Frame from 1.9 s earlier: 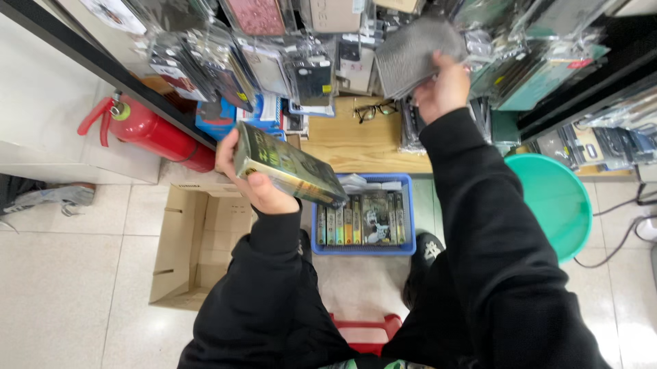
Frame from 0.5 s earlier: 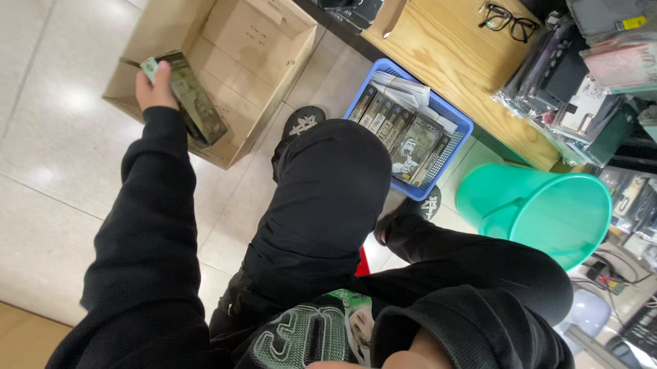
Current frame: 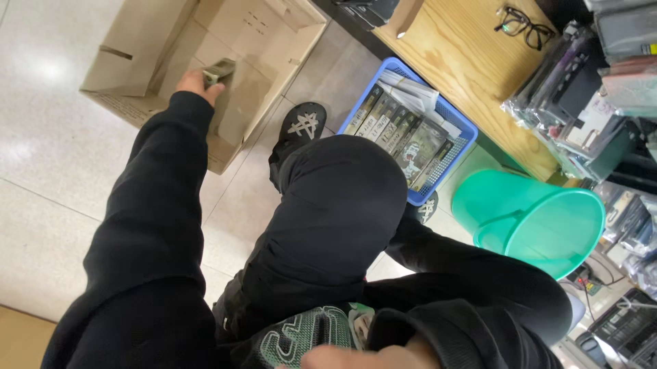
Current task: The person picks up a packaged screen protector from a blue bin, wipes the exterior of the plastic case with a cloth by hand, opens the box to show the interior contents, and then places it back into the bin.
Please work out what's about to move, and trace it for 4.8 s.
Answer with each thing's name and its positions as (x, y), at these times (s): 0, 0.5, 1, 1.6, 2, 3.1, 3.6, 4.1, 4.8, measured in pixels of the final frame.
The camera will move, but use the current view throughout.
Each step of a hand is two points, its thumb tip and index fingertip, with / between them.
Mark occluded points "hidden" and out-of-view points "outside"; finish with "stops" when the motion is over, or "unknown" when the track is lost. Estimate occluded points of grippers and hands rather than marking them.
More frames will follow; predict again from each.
dark olive screen protector box: (220, 78) (258, 104) (255, 114) (267, 100) (260, 116) hidden hidden hidden hidden
gorilla-print screen protector box: (419, 154) (419, 154) (419, 154) (419, 154) (419, 154) (419, 154) (419, 154) (428, 146) (466, 127)
left hand: (222, 84)/(207, 80) (258, 94)/(246, 84) (244, 106)/(230, 79) (269, 100)/(268, 95) (264, 103)/(250, 81) (270, 106)/(269, 97) (271, 84)/(261, 82) outside (549, 156)/(537, 106)
right hand: (357, 204)/(361, 213) (268, 361)/(292, 357) (409, 304)/(412, 297) (448, 262)/(453, 230) (447, 258)/(449, 227) (487, 278)/(490, 248) (424, 174)/(456, 167) (412, 163)/(438, 167) (455, 165)/(483, 155)

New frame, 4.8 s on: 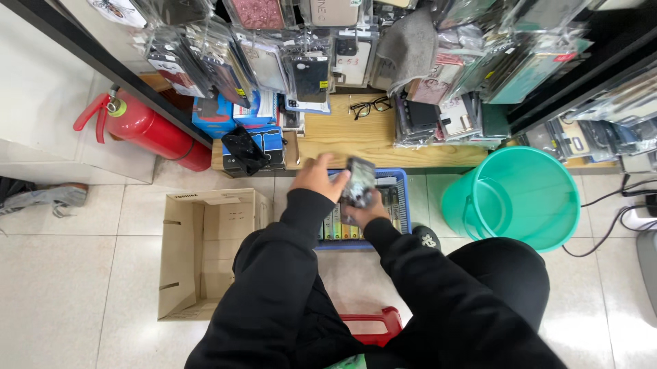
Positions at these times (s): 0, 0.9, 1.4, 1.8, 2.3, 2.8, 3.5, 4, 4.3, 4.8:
gray cleaning cloth: (408, 47) (408, 47) (408, 47) (408, 47) (408, 47) (408, 47) (408, 47) (420, 57) (422, 119) (381, 164)
gorilla-print screen protector box: (358, 182) (289, 148) (322, 162) (300, 155) (345, 168) (345, 171) (340, 174) (346, 173) (348, 176) (358, 186)
left hand: (348, 174)/(330, 158) (309, 160)/(272, 118) (283, 146)/(321, 132) (274, 147)/(313, 130) (326, 152)/(347, 151) (330, 171)/(338, 172) (322, 152)/(338, 150) (326, 156)/(340, 154) (322, 164)/(338, 163) (345, 161)/(368, 153)
right hand: (345, 209)/(369, 191) (392, 180)/(393, 165) (370, 200)/(369, 168) (375, 192)/(379, 160) (381, 193)/(386, 173) (371, 207)/(384, 176) (425, 76)/(408, 88) (446, 54)/(440, 68) (450, 87)/(452, 110) (382, 202)/(398, 193)

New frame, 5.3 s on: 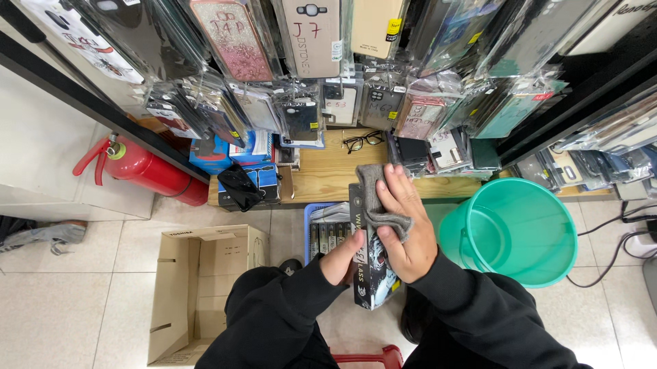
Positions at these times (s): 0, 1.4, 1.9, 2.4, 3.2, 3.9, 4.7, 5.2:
gray cleaning cloth: (380, 201) (398, 218) (367, 252) (384, 252) (363, 222) (338, 262) (422, 216) (426, 212)
gorilla-print screen protector box: (372, 251) (367, 257) (351, 200) (320, 199) (362, 194) (307, 190) (383, 250) (386, 251)
left hand: (362, 229)/(393, 208) (360, 204)/(392, 204) (327, 196)/(364, 200) (288, 181)/(329, 170) (338, 195)/(370, 199) (269, 188)/(330, 179) (380, 268)/(390, 221) (384, 268)/(391, 222)
right hand: (382, 226)/(379, 184) (376, 251)/(370, 193) (345, 299)/(326, 252) (418, 249)/(385, 228) (345, 277)/(341, 223) (347, 307)/(321, 275) (457, 280)/(406, 228) (448, 271)/(406, 225)

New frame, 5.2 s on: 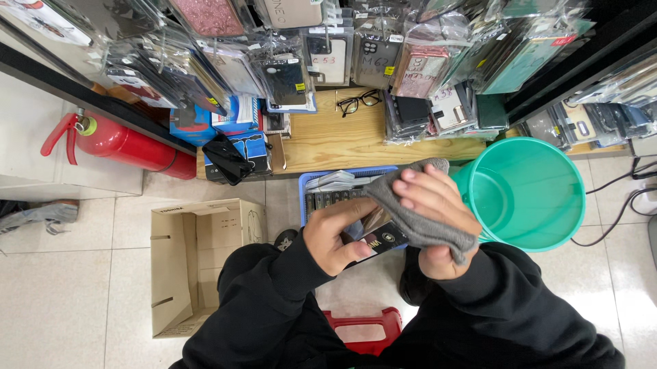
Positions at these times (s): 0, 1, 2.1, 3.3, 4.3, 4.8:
gray cleaning cloth: (416, 208) (405, 213) (421, 184) (393, 210) (435, 181) (374, 220)
gorilla-print screen protector box: (378, 232) (368, 223) (367, 197) (339, 183) (372, 198) (309, 176)
left hand: (375, 253)/(384, 199) (376, 238)/(375, 188) (320, 192)/(334, 185) (311, 181)/(335, 188) (325, 196)/(346, 213) (278, 175)/(311, 164)
right hand: (446, 259)/(400, 204) (432, 268)/(390, 209) (428, 202)/(411, 150) (393, 220)/(377, 175) (478, 182)/(430, 128) (386, 233)/(360, 194)

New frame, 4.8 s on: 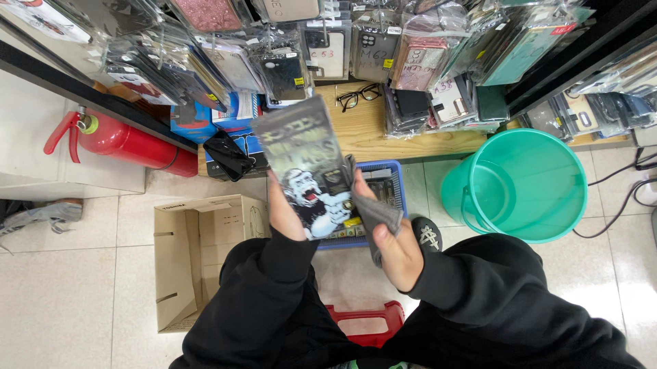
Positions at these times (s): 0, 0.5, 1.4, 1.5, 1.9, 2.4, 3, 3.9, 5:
gray cleaning cloth: (372, 210) (362, 221) (394, 192) (429, 179) (372, 188) (333, 230) (411, 192) (337, 221) (360, 191)
gorilla-print screen protector box: (308, 169) (270, 154) (299, 161) (334, 177) (360, 252) (299, 161) (349, 185) (315, 158) (346, 173)
left hand: (276, 168)/(309, 157) (244, 156)/(276, 140) (269, 171)/(296, 146) (315, 178)/(320, 148) (357, 196)/(371, 169) (264, 170)/(305, 148) (370, 206)/(332, 162) (307, 162)/(314, 153) (352, 190)/(337, 160)
right hand: (383, 222)/(357, 185) (368, 234)/(342, 206) (435, 161)/(429, 175) (458, 188)/(464, 178) (359, 248)/(350, 191) (331, 283)/(306, 242) (435, 234)/(399, 170) (346, 273)/(325, 228) (362, 231)/(345, 186)

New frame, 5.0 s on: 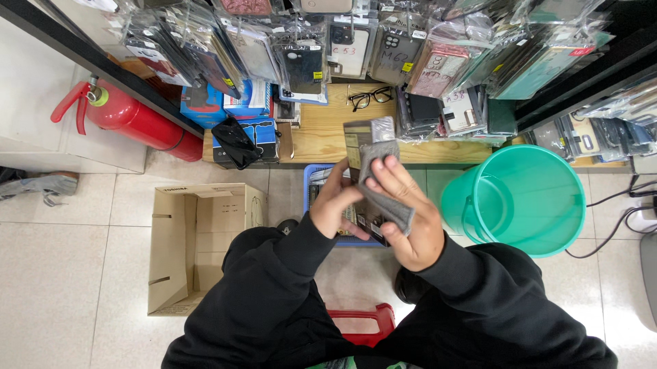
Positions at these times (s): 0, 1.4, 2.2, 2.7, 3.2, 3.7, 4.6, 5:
gray cleaning cloth: (384, 187) (436, 175) (377, 204) (403, 211) (387, 210) (398, 170) (407, 185) (411, 166)
gorilla-print screen protector box: (365, 169) (369, 181) (323, 144) (337, 139) (300, 135) (384, 240) (337, 164) (383, 218)
left hand: (373, 186)/(355, 156) (390, 185)/(350, 156) (319, 151)/(334, 147) (345, 166)/(324, 148) (305, 170)/(283, 120) (368, 203)/(384, 167) (319, 162)/(330, 127) (370, 205)/(389, 169)
right hand: (384, 227)/(368, 181) (460, 224)/(420, 154) (393, 250)/(359, 205) (438, 196)/(373, 177) (424, 165)/(369, 167) (389, 230)/(393, 154) (427, 200)/(430, 177) (395, 223)/(400, 159)

